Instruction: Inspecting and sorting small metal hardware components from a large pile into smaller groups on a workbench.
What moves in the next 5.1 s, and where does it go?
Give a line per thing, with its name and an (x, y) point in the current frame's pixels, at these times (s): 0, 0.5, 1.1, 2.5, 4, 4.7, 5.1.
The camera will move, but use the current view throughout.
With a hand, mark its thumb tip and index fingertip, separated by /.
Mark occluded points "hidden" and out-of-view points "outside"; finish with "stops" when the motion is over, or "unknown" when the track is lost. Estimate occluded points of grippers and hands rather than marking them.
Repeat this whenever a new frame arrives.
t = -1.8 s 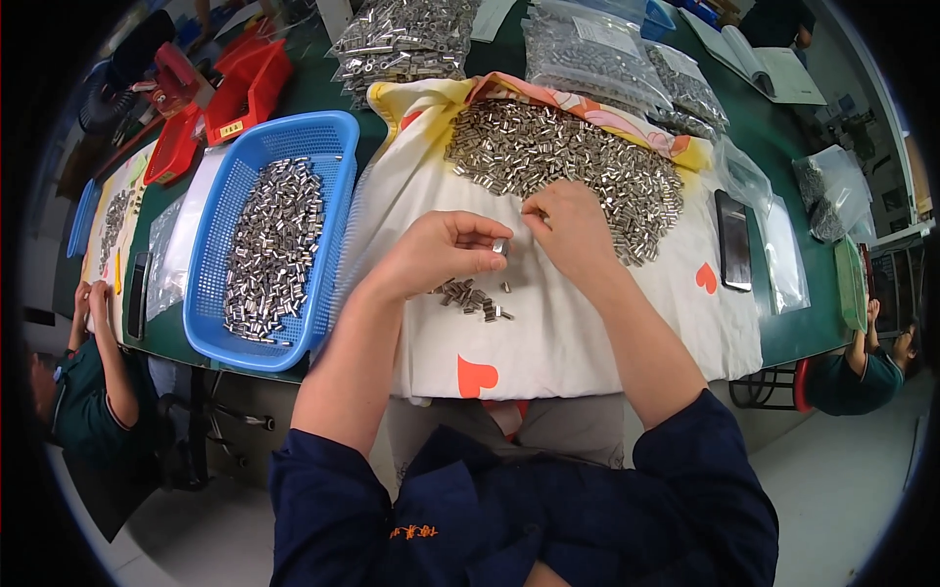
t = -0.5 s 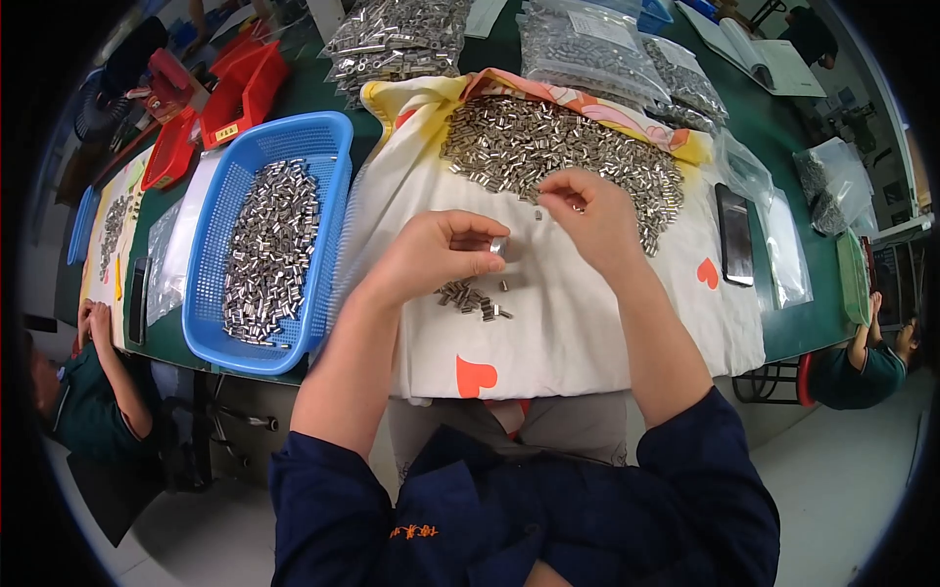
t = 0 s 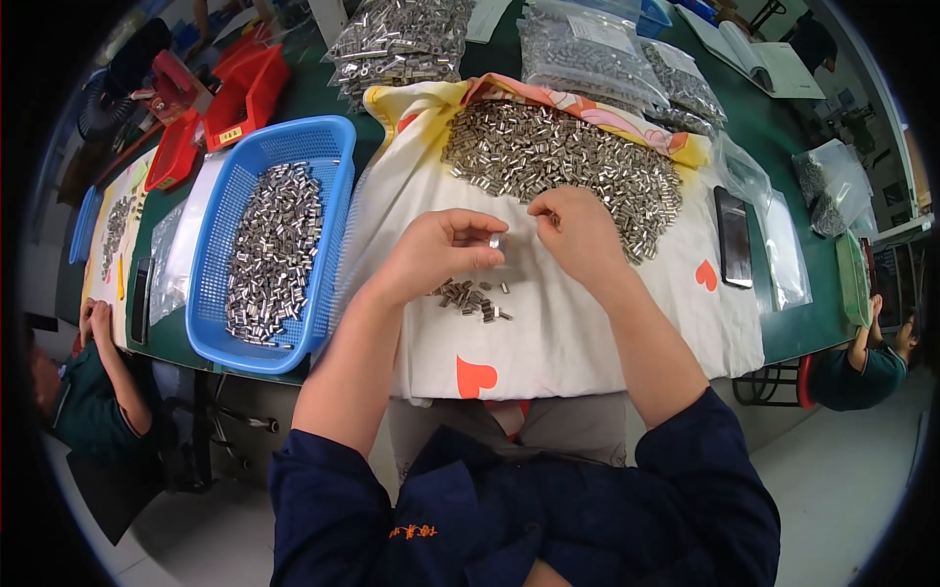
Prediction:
round metal ring gauge: (495, 241) (495, 232) (496, 257) (492, 239) (478, 231) (492, 237) (492, 227)
left hand: (498, 260)/(503, 235) (494, 245)/(498, 220) (493, 271)/(502, 244) (492, 252)/(494, 227) (475, 245)/(483, 218) (495, 247)/(500, 217) (488, 239)/(493, 214)
right hand: (543, 218)/(537, 214) (513, 240)/(515, 229) (552, 215)/(555, 210) (517, 246)/(510, 239) (496, 242)/(508, 236) (499, 234)/(513, 244) (537, 208)/(550, 219)

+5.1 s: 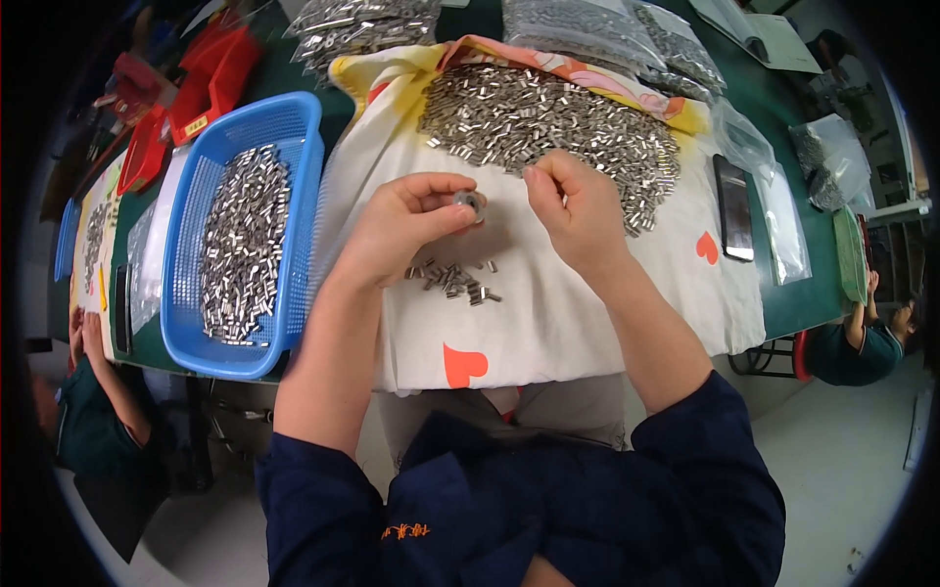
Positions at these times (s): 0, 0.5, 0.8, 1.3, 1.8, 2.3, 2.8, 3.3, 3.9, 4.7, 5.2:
round metal ring gauge: (468, 204) (464, 210) (459, 209) (483, 242) (493, 284) (443, 219) (406, 195) (409, 199) (446, 205) (486, 206) (482, 207)
left hand: (465, 217)/(469, 191) (463, 225)/(465, 194) (459, 225)/(461, 195) (483, 259)/(490, 231) (487, 305)/(497, 279) (443, 229)/(448, 202) (401, 200)/(399, 182) (402, 198)/(403, 180) (444, 216)/(448, 185) (484, 224)/(488, 193) (485, 225)/(486, 195)
right hand: (516, 182)/(531, 192) (716, 131)/(725, 123) (775, 148)/(780, 135) (604, 231)/(611, 222) (555, 178)/(562, 176) (495, 220)/(496, 218) (465, 226)/(463, 226) (449, 239)/(448, 233) (493, 203)/(485, 195) (506, 217)/(507, 211) (507, 215)/(508, 206)

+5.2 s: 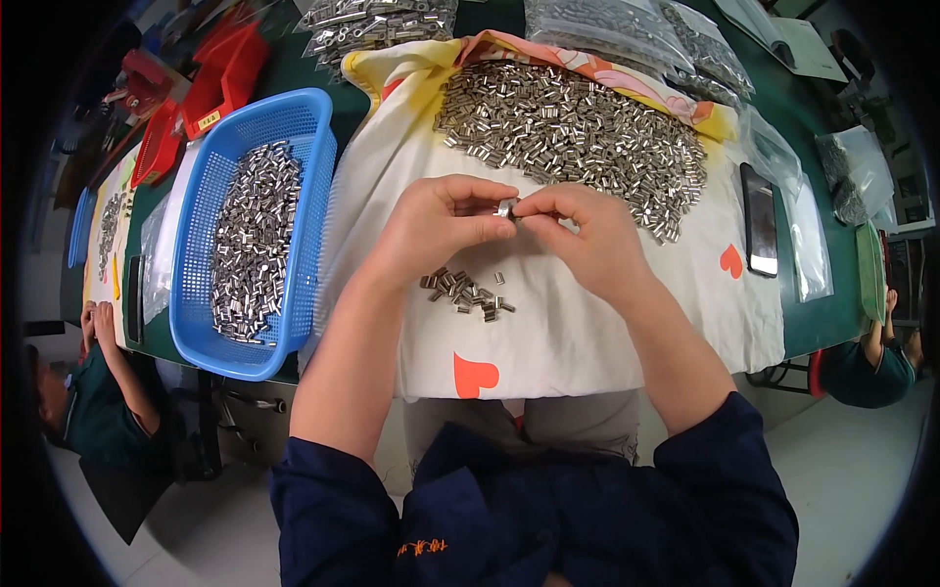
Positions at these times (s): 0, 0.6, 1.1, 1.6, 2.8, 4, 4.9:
round metal ring gauge: (507, 208) (517, 248) (507, 212) (510, 208) (509, 221) (511, 230) (509, 220)
left hand: (509, 229)/(512, 195) (509, 272)/(524, 240) (506, 233)/(514, 197) (510, 226)/(514, 197) (507, 239)/(515, 210) stops
right hand: (533, 219)/(534, 209) (574, 202)/(573, 195) (544, 216)/(538, 209) (534, 222)/(531, 214) (575, 207)/(572, 204) (551, 214)/(553, 204) (537, 230)/(533, 220)

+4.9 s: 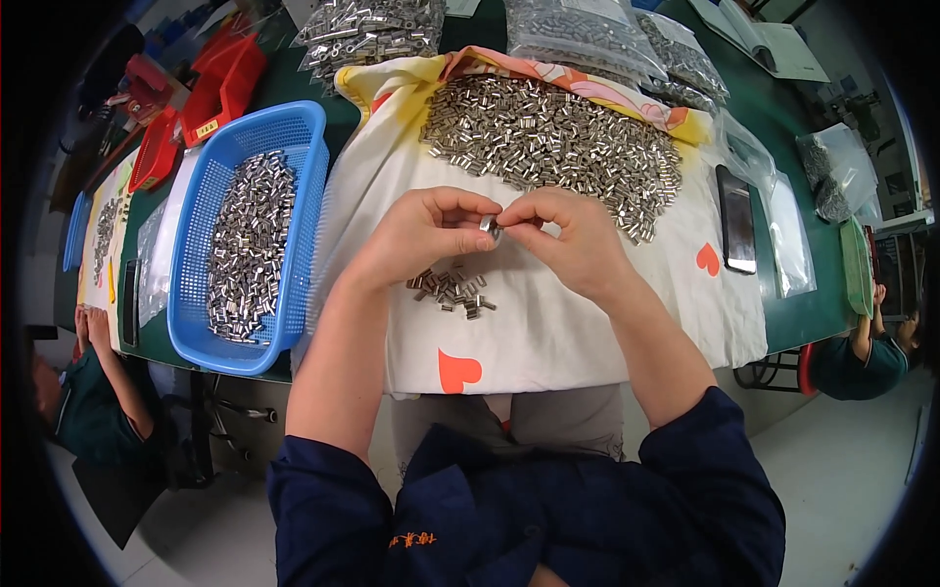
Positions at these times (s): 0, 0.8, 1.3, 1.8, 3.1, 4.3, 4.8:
right hand: (515, 233)/(511, 223) (532, 214)/(535, 205) (559, 210)/(559, 208) (514, 229)/(511, 224) (520, 219)/(517, 208) (553, 190)/(551, 183) (525, 219)/(523, 212)

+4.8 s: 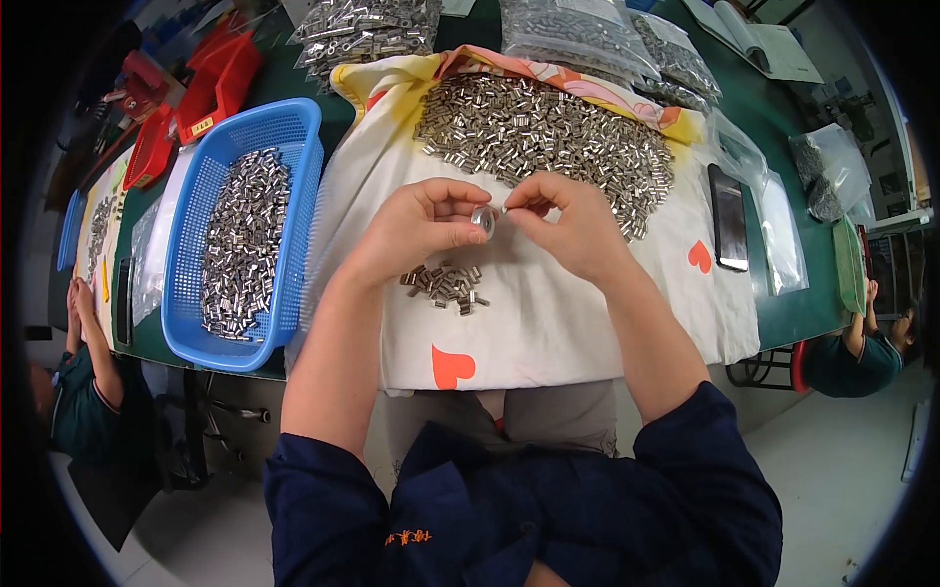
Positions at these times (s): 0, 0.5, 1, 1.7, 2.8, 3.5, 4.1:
left hand: (484, 234)/(487, 204) (485, 231)/(487, 204) (484, 251)/(490, 225) (485, 232)/(488, 203) (484, 240)/(488, 213) (476, 225)/(484, 197) (490, 234)/(492, 202)
right hand: (522, 215)/(519, 209) (508, 227)/(508, 218) (555, 197)/(556, 194) (509, 227)/(506, 220) (505, 229)/(508, 222) (539, 199)/(537, 193) (506, 225)/(506, 214)

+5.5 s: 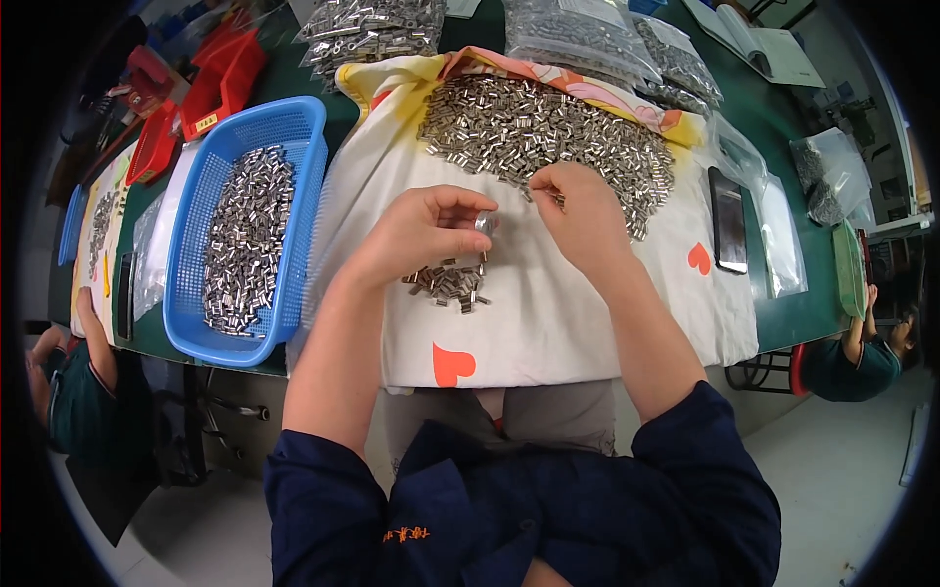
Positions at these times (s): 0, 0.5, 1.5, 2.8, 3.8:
right hand: (538, 199)/(535, 196) (505, 228)/(504, 221) (518, 214)/(515, 211) (533, 194)/(533, 190) (508, 224)/(506, 213)

